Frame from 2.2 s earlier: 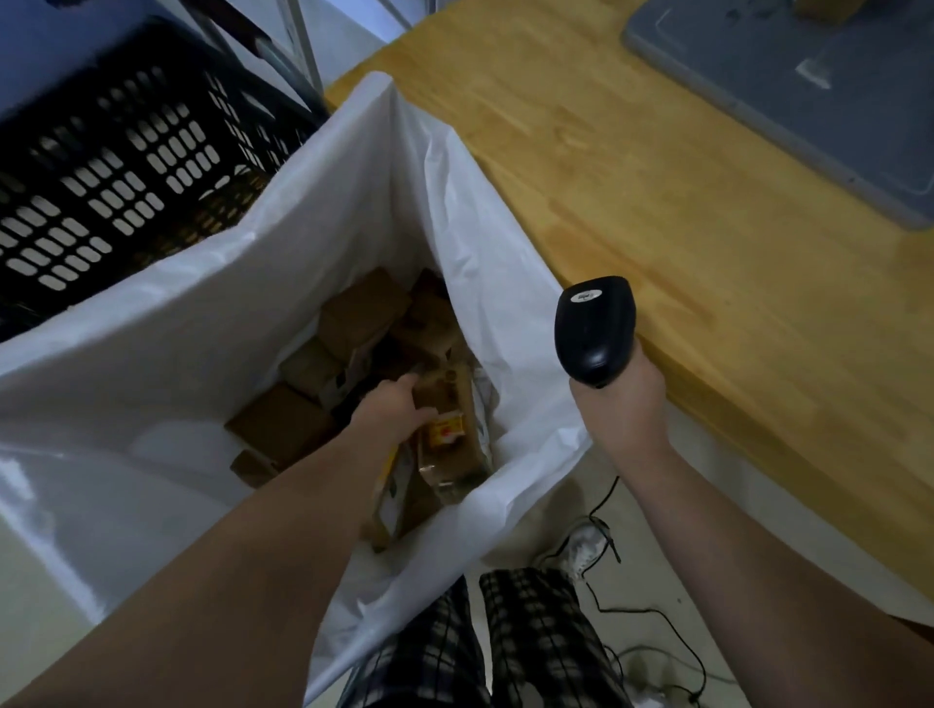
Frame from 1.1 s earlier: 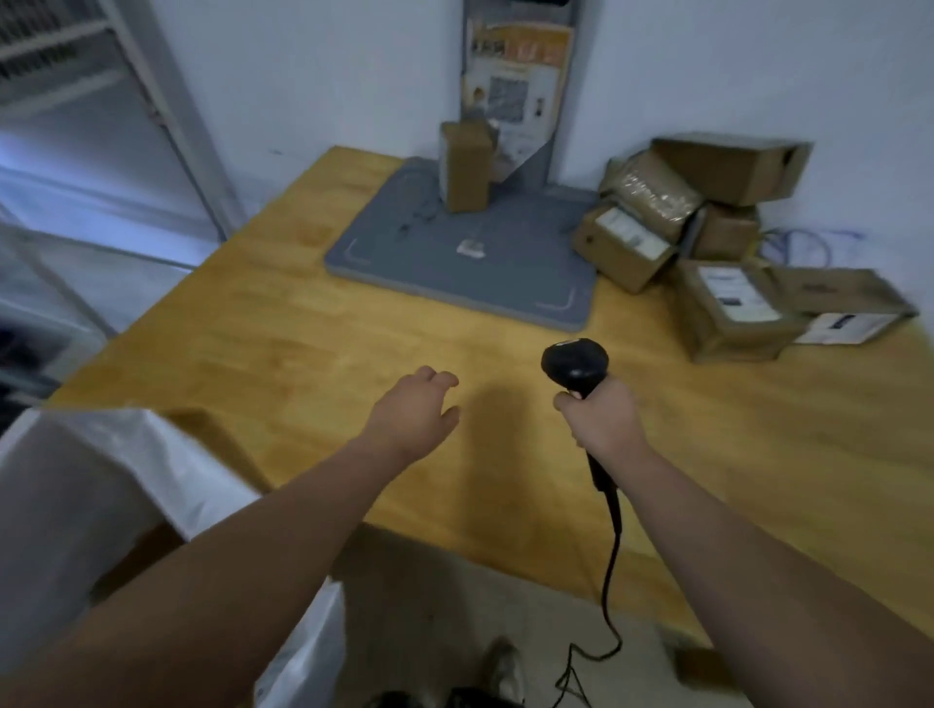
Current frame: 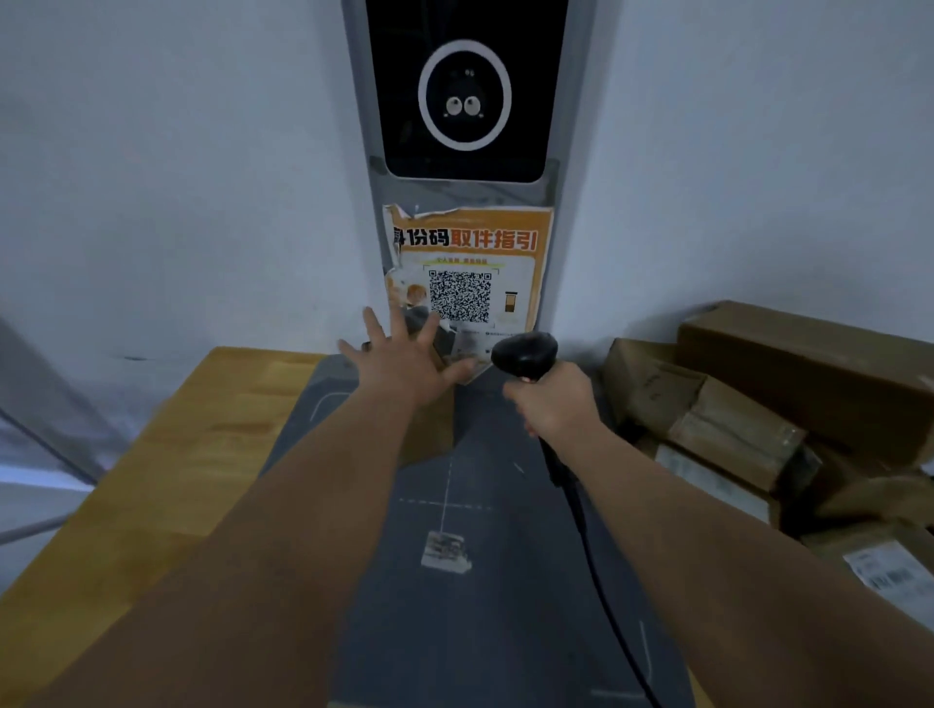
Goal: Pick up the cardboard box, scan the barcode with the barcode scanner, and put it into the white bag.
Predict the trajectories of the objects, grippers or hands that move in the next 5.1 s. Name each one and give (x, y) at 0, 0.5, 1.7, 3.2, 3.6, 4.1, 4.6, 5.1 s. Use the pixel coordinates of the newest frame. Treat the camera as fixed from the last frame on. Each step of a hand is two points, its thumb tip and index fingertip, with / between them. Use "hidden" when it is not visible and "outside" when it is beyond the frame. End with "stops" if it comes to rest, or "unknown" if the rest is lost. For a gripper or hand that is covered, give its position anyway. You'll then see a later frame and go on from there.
black barcode scanner: (528, 361) (573, 411) outside outside outside outside outside outside
small cardboard box with white label: (429, 419) (462, 427) outside outside outside outside outside outside
left hand: (474, 359)/(435, 308) (481, 433)/(462, 379) outside outside outside outside outside outside
right hand: (509, 386)/(517, 399) (538, 433)/(548, 442) outside outside outside outside outside outside

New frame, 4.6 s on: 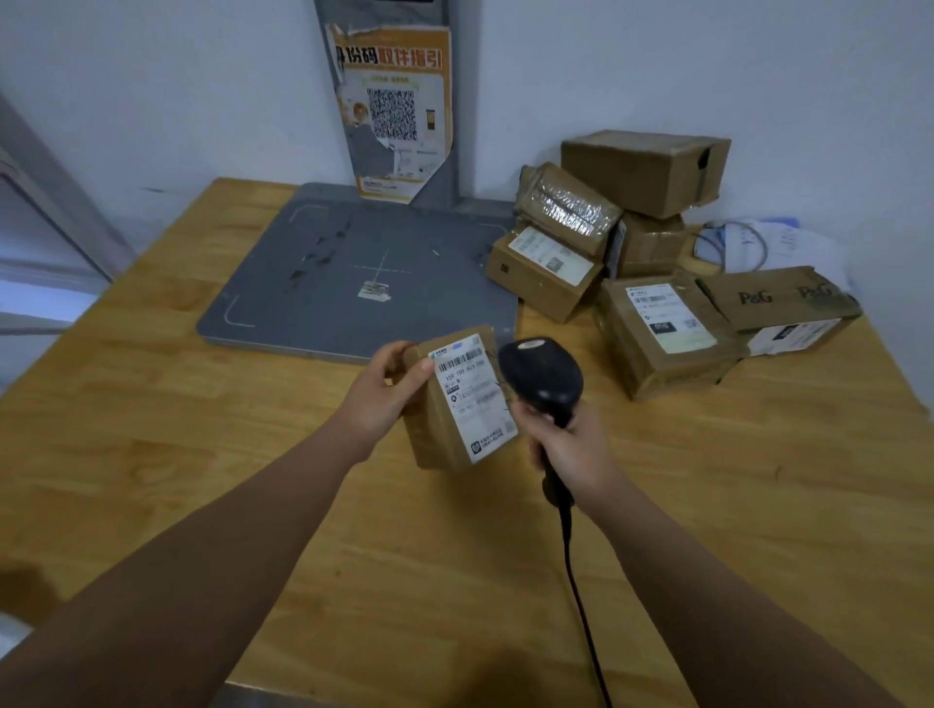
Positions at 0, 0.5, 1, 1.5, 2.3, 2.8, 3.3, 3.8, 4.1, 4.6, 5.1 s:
black barcode scanner: (543, 378) (550, 413) (557, 410) (557, 412) (400, 472) outside outside outside (178, 682) (574, 419) (721, 351)
small cardboard box with white label: (458, 399) (463, 404) (465, 405) (462, 408) (311, 488) outside outside outside outside hidden hidden
left hand: (430, 358)/(419, 342) (433, 354)/(423, 338) (433, 353)/(421, 339) (432, 355)/(415, 340) (289, 434)/(273, 416) outside outside outside outside (401, 457)/(401, 411) (541, 384)/(536, 356)
right hand: (512, 408)/(522, 431) (528, 441)/(543, 467) (536, 439)/(551, 472) (535, 441)/(548, 472) (379, 511)/(400, 558) outside outside/(139, 706) outside outside (562, 458)/(578, 474) (707, 387)/(721, 381)

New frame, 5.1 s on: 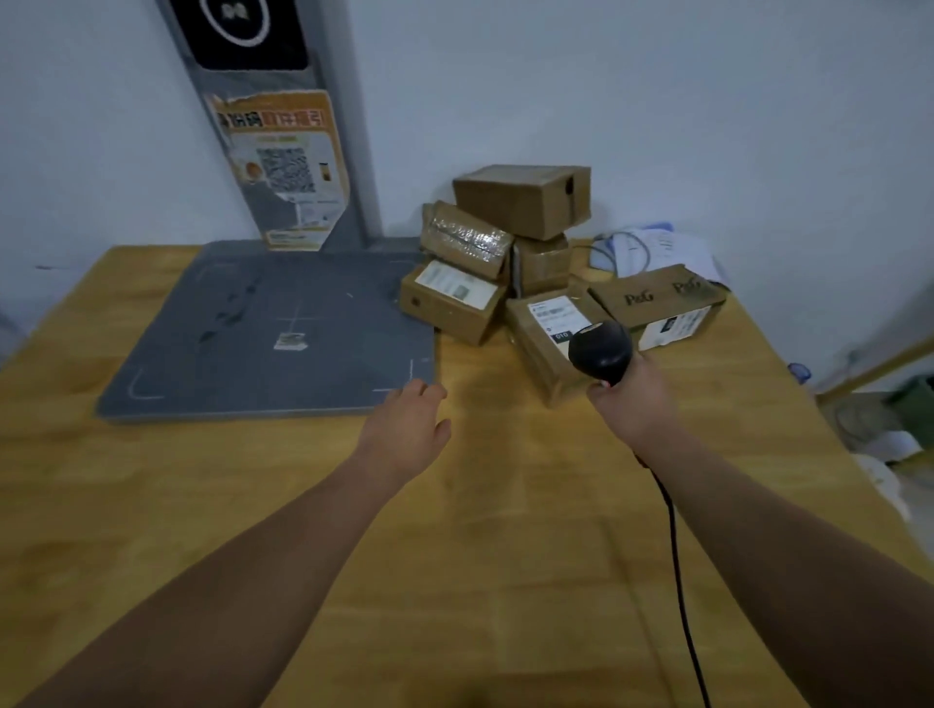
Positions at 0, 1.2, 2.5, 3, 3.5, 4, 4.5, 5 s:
black barcode scanner: (601, 353) (637, 267) (432, 464) (402, 485) (404, 495) (403, 498) (318, 615) outside
cardboard box with 010 label: (558, 336) (561, 354) (393, 497) (349, 469) (340, 465) (338, 467) (258, 588) outside
P&G cardboard box: (660, 304) (621, 316) (552, 428) stops
left hand: (449, 410)/(444, 383) (564, 320)/(512, 297) (351, 508)/(347, 501) (322, 508)/(289, 482) (314, 500)/(290, 481) (315, 500)/(289, 487) (241, 629)/(209, 626) outside
right hand: (596, 387)/(606, 380) (633, 279)/(637, 276) (420, 501)/(431, 513) (381, 517)/(400, 555) (389, 527)/(400, 563) (384, 529)/(394, 557) (301, 667)/(320, 707) outside

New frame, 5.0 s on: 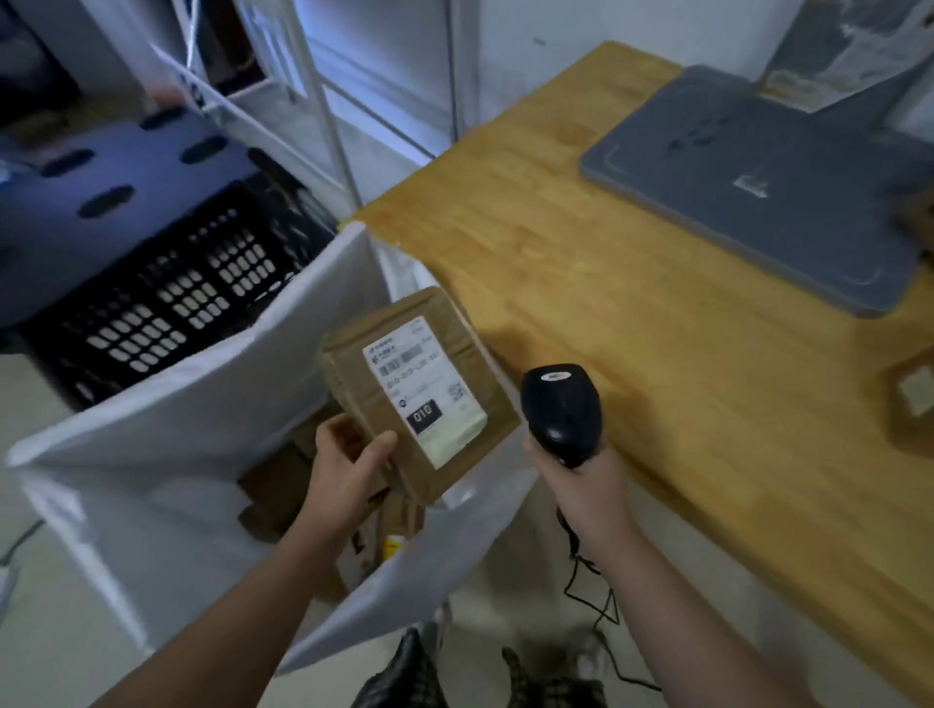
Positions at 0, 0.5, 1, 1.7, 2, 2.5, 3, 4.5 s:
black barcode scanner: (562, 413) (375, 441) (411, 428) (885, 458) outside outside outside outside
cardboard box with 010 label: (420, 391) (286, 467) (272, 470) stops
P&G cardboard box: (911, 401) (911, 401) (911, 401) (911, 401) (911, 401) outside (914, 398) (850, 363)
left hand: (389, 431)/(356, 415) (305, 496)/(279, 431) (340, 449)/(345, 420) (716, 409)/(721, 367) (918, 445)/(915, 394) outside outside outside
right hand: (519, 445)/(530, 433) (367, 474)/(369, 461) (400, 459)/(406, 444) (836, 488)/(852, 483) outside outside outside outside

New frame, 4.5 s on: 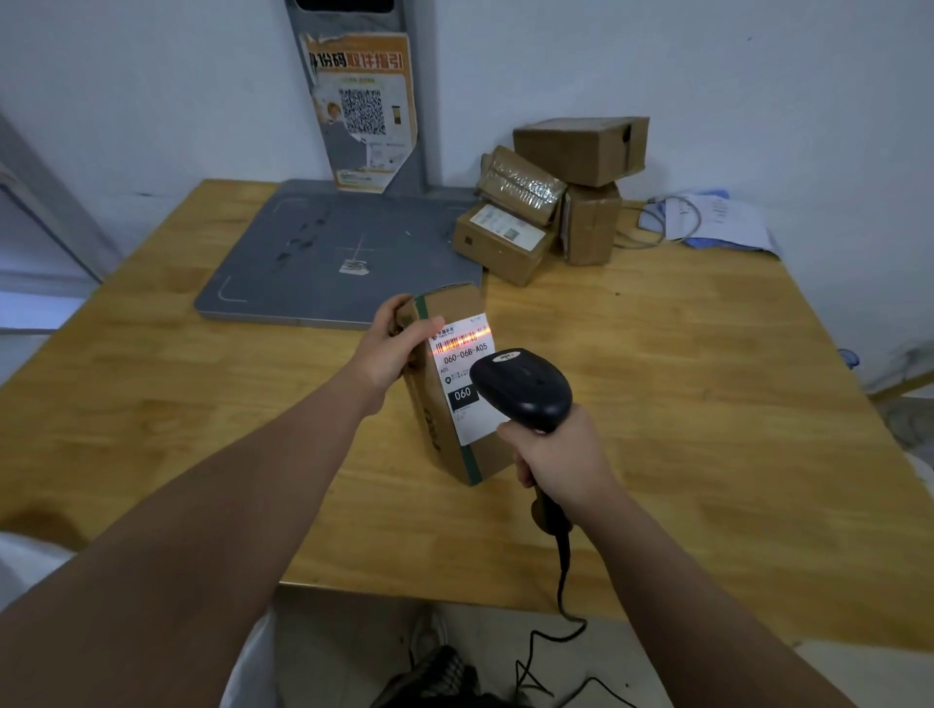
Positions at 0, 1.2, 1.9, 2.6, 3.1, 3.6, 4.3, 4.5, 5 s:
black barcode scanner: (522, 390) (350, 514) (73, 647) (89, 603) (98, 606) (147, 578) (492, 339) (600, 283) (618, 153)
P&G cardboard box: (458, 384) (244, 521) outside outside (66, 675) (60, 681) hidden hidden hidden
left hand: (443, 320)/(416, 298) (186, 501)/(135, 479) outside outside (40, 704)/(50, 658) (53, 695)/(57, 655) (352, 401)/(348, 357) (455, 344)/(449, 309) (478, 222)/(457, 206)
right hand: (504, 432)/(517, 452) (330, 574)/(350, 593) outside/(104, 606) (84, 645)/(84, 615) (100, 642)/(95, 613) (157, 617)/(158, 582) (484, 380)/(495, 356) (588, 318)/(604, 292) (594, 176)/(616, 162)

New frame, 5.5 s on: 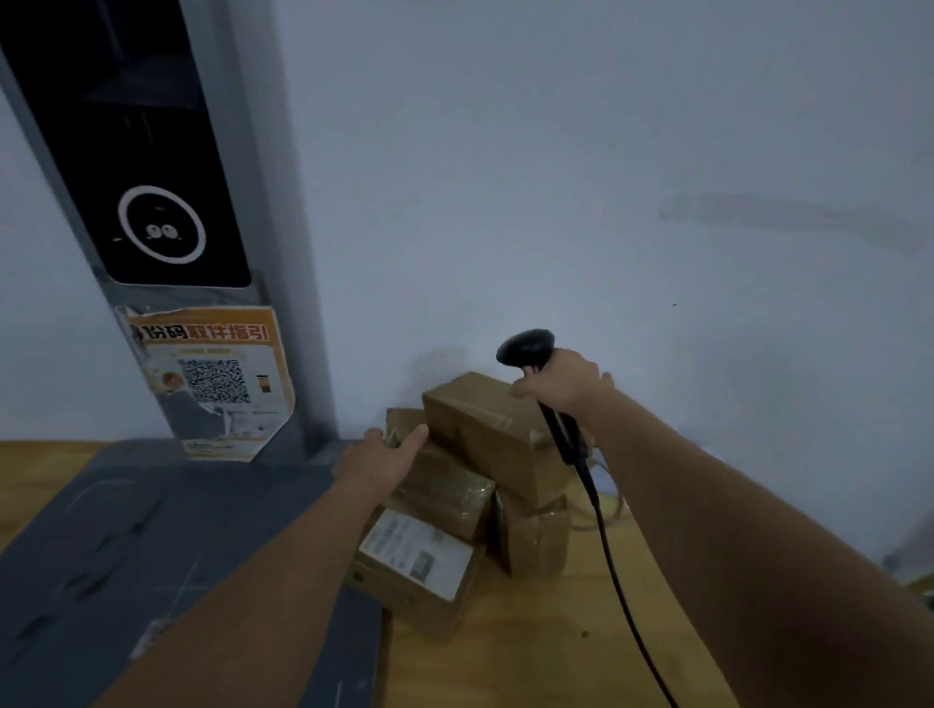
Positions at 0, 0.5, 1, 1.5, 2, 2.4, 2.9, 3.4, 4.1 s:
black barcode scanner: (530, 355) (570, 410) (612, 557) outside outside outside outside outside outside
taped cardboard box with 150 label: (438, 486) (435, 490) (412, 595) outside outside outside (234, 658) outside outside
long plain cardboard box: (499, 431) (507, 433) (528, 545) outside outside stops
left hand: (422, 422)/(381, 433) (412, 465)/(394, 479) (387, 624)/(366, 611) outside outside outside outside outside outside
right hand: (507, 395)/(531, 386) (551, 453)/(541, 454) (586, 624)/(561, 598) outside outside outside outside outside outside

